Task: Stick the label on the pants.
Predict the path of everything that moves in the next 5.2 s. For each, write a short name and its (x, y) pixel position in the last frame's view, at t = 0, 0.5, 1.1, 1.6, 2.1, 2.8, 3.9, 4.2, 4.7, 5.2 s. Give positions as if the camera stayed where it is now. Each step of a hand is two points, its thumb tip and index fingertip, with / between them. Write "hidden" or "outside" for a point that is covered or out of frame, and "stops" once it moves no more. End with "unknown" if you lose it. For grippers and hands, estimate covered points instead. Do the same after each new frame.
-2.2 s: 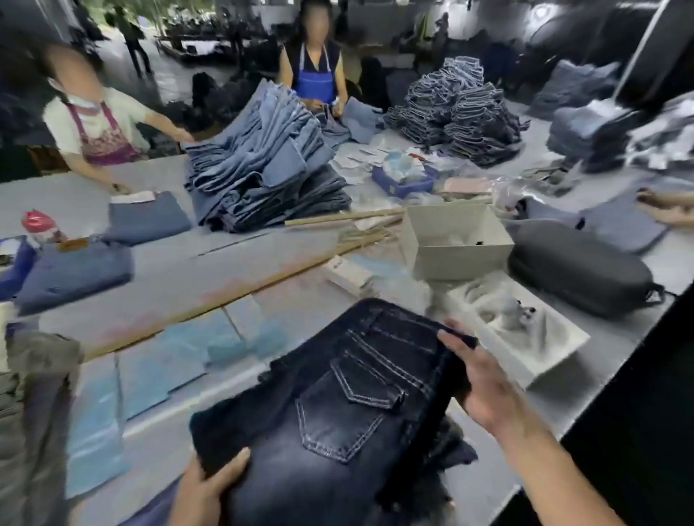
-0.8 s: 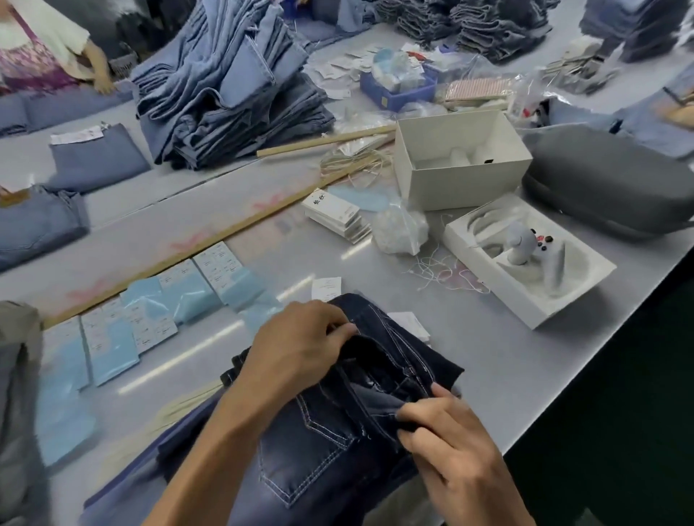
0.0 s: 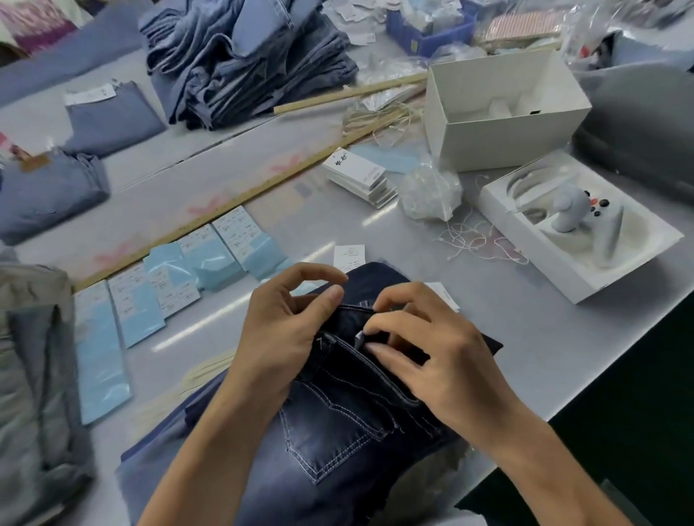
dark blue folded jeans: (342, 390) (339, 392) (353, 386) (338, 393) (331, 399) (334, 406) (327, 384) (308, 367) (308, 367) hidden
left hand: (341, 290)/(346, 281) (338, 293)/(343, 284) (345, 327)/(361, 317) (371, 336)/(371, 325) (358, 332)/(357, 334) (345, 362)/(349, 357) (335, 394)/(310, 348) (399, 376)/(379, 342) (315, 410)/(314, 379) (150, 275)/(158, 260)
right hand: (373, 338)/(371, 326) (364, 339)/(362, 337) (375, 332)/(368, 322) (375, 328)/(369, 324) (366, 320)/(355, 309) (372, 354)/(372, 350) (356, 314)/(349, 261) (321, 223)/(315, 159) (343, 321)/(338, 298) (157, 232)/(151, 234)

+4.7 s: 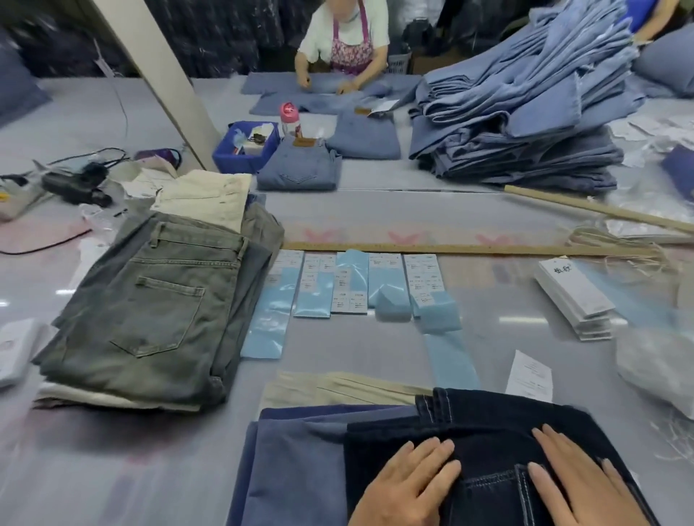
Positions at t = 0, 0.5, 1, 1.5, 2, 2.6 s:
blue backing sheet of size M stickers: (387, 284) (387, 284) (387, 284) (388, 278) (390, 295) (389, 303)
small white size M sticker: hidden hidden (386, 248) (390, 252) (390, 265) (387, 260)
left hand: (457, 522)/(470, 488) (378, 288)/(388, 279) (392, 277)/(395, 275) (392, 289)/(393, 297) (388, 298)/(388, 287) (386, 281)/(389, 279)
right hand: (542, 458)/(536, 425) (395, 255)/(389, 253) (391, 271)/(380, 266) (399, 288)/(402, 274) (396, 289)/(398, 276) (389, 286)/(389, 276)

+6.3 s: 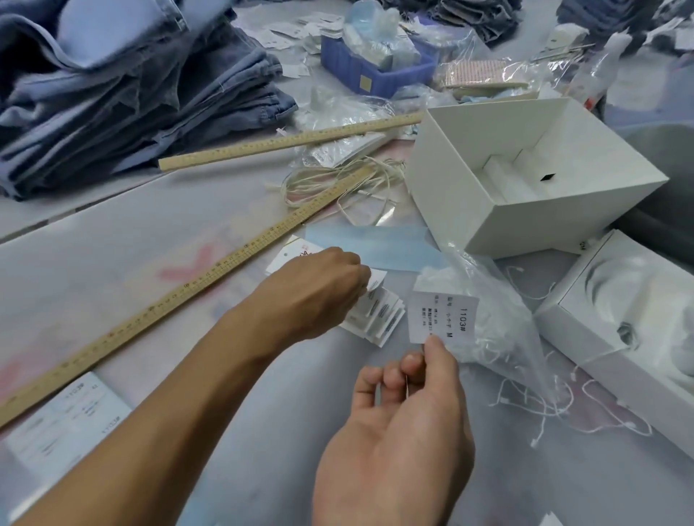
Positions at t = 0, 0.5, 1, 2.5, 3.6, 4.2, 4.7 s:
small white size M sticker: hidden hidden (520, 316) (419, 338) (195, 422) (150, 467) (154, 477)
white hang tag with black characters: (298, 255) (315, 259) (330, 264) (323, 214) (157, 437) (146, 465) (149, 466)

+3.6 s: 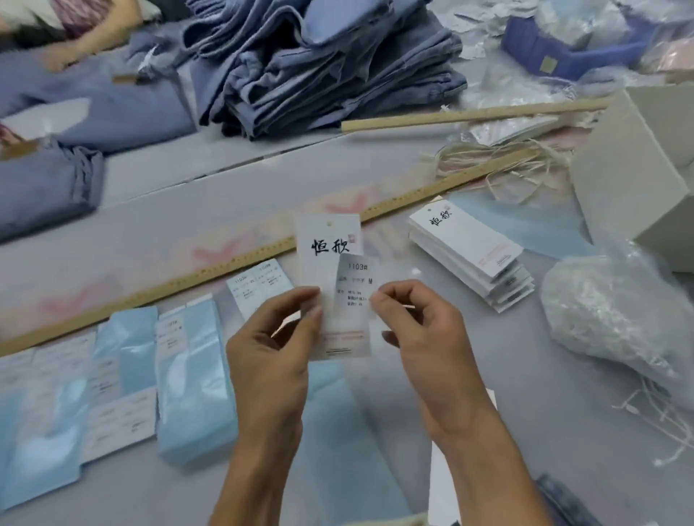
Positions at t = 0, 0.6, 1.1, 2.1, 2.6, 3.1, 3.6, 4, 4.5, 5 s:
small white size M sticker: (358, 284) (330, 296) (334, 300) (371, 367) (390, 400) (404, 416) (397, 412) (418, 412) (420, 417) hidden
white hang tag with black characters: (331, 287) (329, 294) (333, 292) (370, 358) (389, 390) (404, 404) (397, 401) (418, 406) (420, 412) (436, 457)
white tag string: hidden hidden hidden hidden (666, 415) (557, 403) (411, 352) (423, 338) (423, 331) (413, 355)
left hand: (318, 307)/(313, 286) (321, 309)/(299, 274) (319, 301)/(267, 255) unknown
right hand: (371, 296)/(370, 305) (348, 302)/(350, 312) (331, 313)/(329, 295) (539, 353)/(529, 364) (641, 409)/(635, 391) (548, 399)/(546, 406) (413, 343)/(414, 357) (424, 332)/(421, 332) (425, 334)/(421, 342) (421, 339)/(412, 336)

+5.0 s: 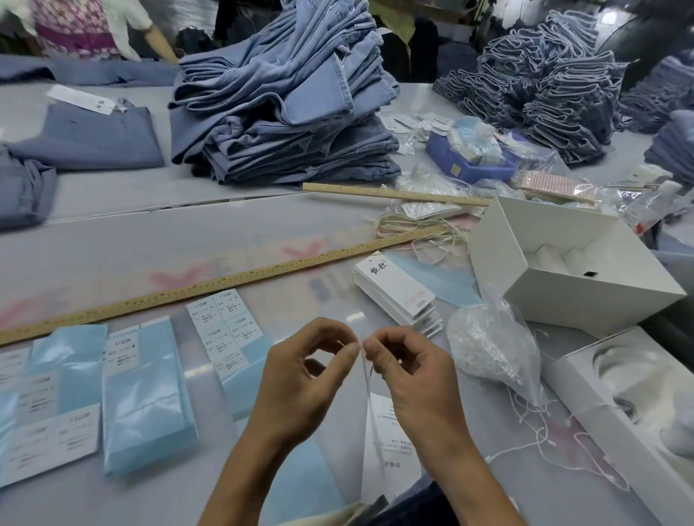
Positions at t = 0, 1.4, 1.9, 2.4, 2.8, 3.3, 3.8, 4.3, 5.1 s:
dark blue folded jeans: (418, 512) (418, 512) outside outside outside stops
white hang tag with black characters: (374, 423) outside outside outside outside outside outside outside outside
white tag string: (362, 352) outside outside outside outside outside outside outside outside
left hand: (359, 347)/(359, 344) outside outside outside outside outside outside outside outside
right hand: (369, 340)/(362, 339) outside outside outside outside unknown

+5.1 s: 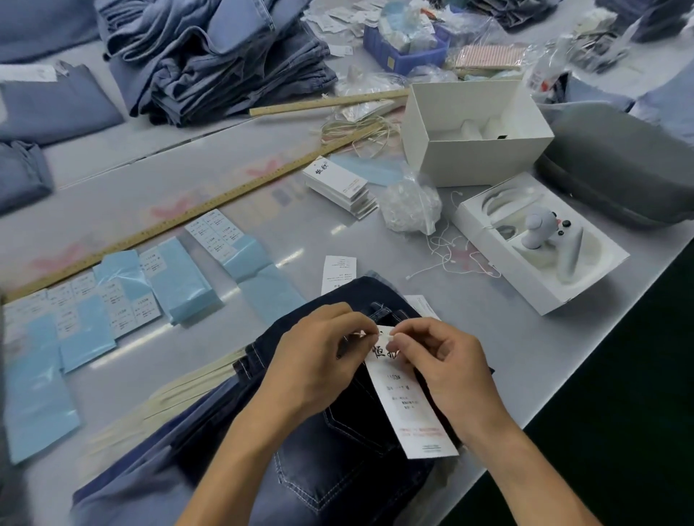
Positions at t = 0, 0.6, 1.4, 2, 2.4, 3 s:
white hang tag with black characters: (404, 394) (410, 393) (404, 391) (409, 397) (372, 379) (372, 379)
white tag string: (383, 334) (388, 335) (373, 322) (352, 322) (343, 330) (343, 330)
left hand: (375, 336)/(378, 334) (386, 336)/(388, 335) (387, 329)/(371, 310) (369, 373)/(353, 337) (205, 502)/(204, 481) outside
right hand: (393, 334)/(390, 329) (395, 329)/(387, 328) (397, 323)/(391, 323) (393, 367)/(399, 316) (284, 415)/(275, 392) (192, 477)/(168, 463)

